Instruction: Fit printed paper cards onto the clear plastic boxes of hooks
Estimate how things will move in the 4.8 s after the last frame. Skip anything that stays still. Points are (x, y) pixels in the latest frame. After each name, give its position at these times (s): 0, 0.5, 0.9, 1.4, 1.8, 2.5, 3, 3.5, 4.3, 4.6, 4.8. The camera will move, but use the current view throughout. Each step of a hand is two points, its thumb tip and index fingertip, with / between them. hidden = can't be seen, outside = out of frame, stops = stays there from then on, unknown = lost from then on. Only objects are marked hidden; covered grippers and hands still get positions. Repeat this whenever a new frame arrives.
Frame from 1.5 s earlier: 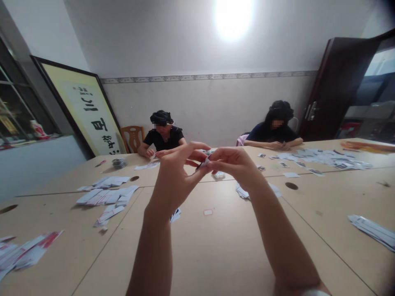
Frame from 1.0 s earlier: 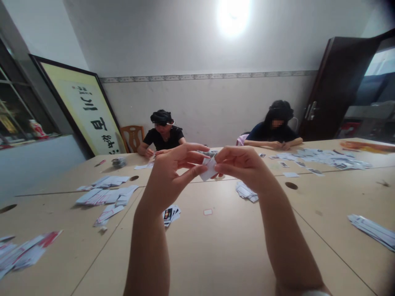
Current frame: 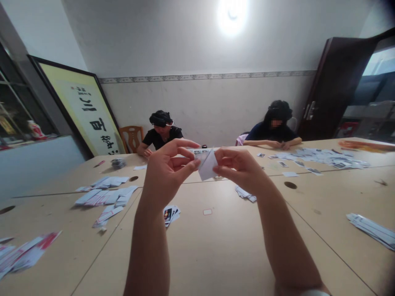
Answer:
printed picture card: (201, 160) (197, 157) (195, 160) (195, 160) (205, 151) (201, 164) (207, 165) (208, 167) stops
white backing paper: (209, 166) (208, 165) (207, 168) (207, 167) (214, 160) (217, 155) (210, 149) (210, 150) (212, 149) stops
left hand: (204, 162)/(199, 149) (198, 158)/(192, 148) (196, 160)/(187, 147) (196, 159)/(190, 149) (206, 158)/(202, 149) (211, 162)/(210, 162) (205, 153)/(201, 156) (206, 155)/(205, 157) (207, 158)/(207, 156) stops
right hand: (211, 170)/(218, 172) (212, 172)/(219, 174) (212, 176)/(216, 178) (211, 175)/(215, 176) (208, 167)/(203, 163) (211, 164)/(215, 148) (213, 158)/(221, 139) (214, 162)/(220, 138) (217, 159)/(225, 135) stops

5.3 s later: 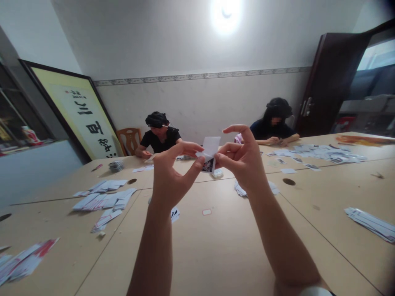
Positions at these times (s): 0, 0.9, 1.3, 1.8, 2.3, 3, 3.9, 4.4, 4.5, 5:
printed picture card: (207, 164) (206, 160) (205, 160) (206, 160) (206, 159) (204, 165) (198, 166) (196, 164) (190, 165) (192, 164)
white backing paper: (211, 147) (214, 144) (216, 143) (221, 141) (223, 139) (224, 140) (231, 141) (229, 139) (230, 138) (233, 136)
left hand: (203, 158)/(203, 152) (201, 161)/(196, 167) (201, 163)/(194, 170) (203, 167)/(199, 176) (203, 168)/(200, 178) (198, 171)/(196, 183) (190, 170)/(191, 179) (187, 168)/(189, 176) (190, 168)/(191, 178) (192, 165)/(195, 161)
right hand: (215, 157)/(226, 135) (220, 155)/(235, 134) (222, 152)/(236, 133) (227, 148)/(239, 131) (231, 144)/(245, 129) (233, 147)/(244, 128) (241, 148)/(238, 140) (239, 148)/(236, 141) (237, 146)/(237, 140) (245, 143)/(242, 136)

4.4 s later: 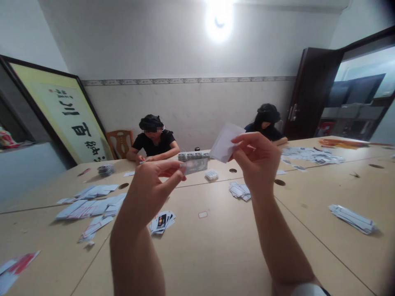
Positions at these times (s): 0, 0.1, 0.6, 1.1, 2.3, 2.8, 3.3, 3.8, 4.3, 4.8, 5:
printed picture card: (195, 166) (190, 168) (191, 167) (174, 159) hidden (241, 179) (235, 186) (239, 177) (237, 174) (237, 176) (241, 177)
white backing paper: (226, 142) (228, 142) (231, 139) (246, 143) hidden hidden hidden hidden hidden hidden hidden
left hand: (187, 171)/(188, 178) (189, 171)/(190, 180) (192, 168)/(194, 163) (179, 158)/(181, 150) (239, 187)/(242, 172) (238, 190)/(242, 177) (239, 190)/(238, 182) (235, 177)/(232, 183) (233, 174)/(230, 179) (237, 175)/(232, 182) (237, 172)/(232, 181)
right hand: (236, 151)/(234, 144) (234, 149)/(234, 143) (242, 147)/(239, 140) (255, 156)/(251, 148) (230, 185)/(233, 176) (233, 184)/(238, 183) (235, 183)/(243, 188) (242, 174)/(252, 178) (241, 171)/(245, 162) (240, 176)/(240, 174) (242, 174)/(244, 175)

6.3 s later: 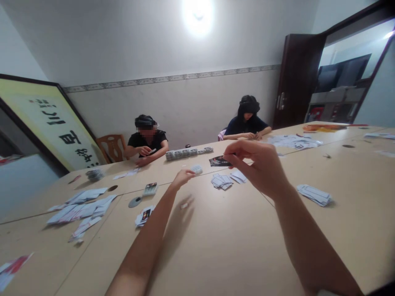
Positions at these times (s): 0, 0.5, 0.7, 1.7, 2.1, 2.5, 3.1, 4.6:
printed picture card: (220, 161) (246, 176) (246, 176) (201, 130) (187, 121) (195, 126) (198, 131) (187, 131)
clear plastic box of hooks: (197, 169) (196, 170) (195, 170) (178, 147) (189, 148) (202, 148) (202, 150) (185, 155)
right hand: (227, 156)/(227, 161) (248, 171)/(251, 176) (246, 172)/(252, 176) (204, 126)/(210, 127) (184, 138)/(192, 121) (199, 129)/(201, 128) (198, 133)/(204, 134) (190, 140)/(192, 133)

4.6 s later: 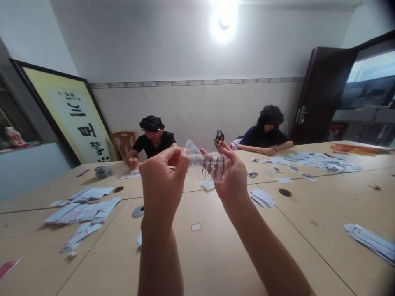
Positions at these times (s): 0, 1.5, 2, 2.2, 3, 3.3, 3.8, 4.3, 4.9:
printed picture card: (219, 137) (220, 122) (221, 122) (222, 125) (210, 143) (210, 144) (223, 133) (218, 137) (221, 136)
clear plastic box of hooks: (209, 165) (210, 166) (215, 166) (215, 165) (209, 163) (206, 167) (193, 162) (198, 163) (205, 164)
left hand: (186, 153)/(190, 158) (185, 151)/(195, 152) (201, 160)/(203, 156) (198, 157)/(199, 146) (188, 169)/(187, 135) (205, 185)/(201, 150) (201, 178)/(185, 154) (204, 178)/(190, 154) (207, 181)/(196, 159)
right hand: (223, 149)/(223, 139) (230, 139)/(224, 125) (240, 135)/(225, 123) (238, 135)/(227, 126) (220, 143)/(215, 146) (218, 143)/(212, 147) (215, 146)/(227, 134) (211, 152)/(222, 135) (214, 151)/(225, 133)

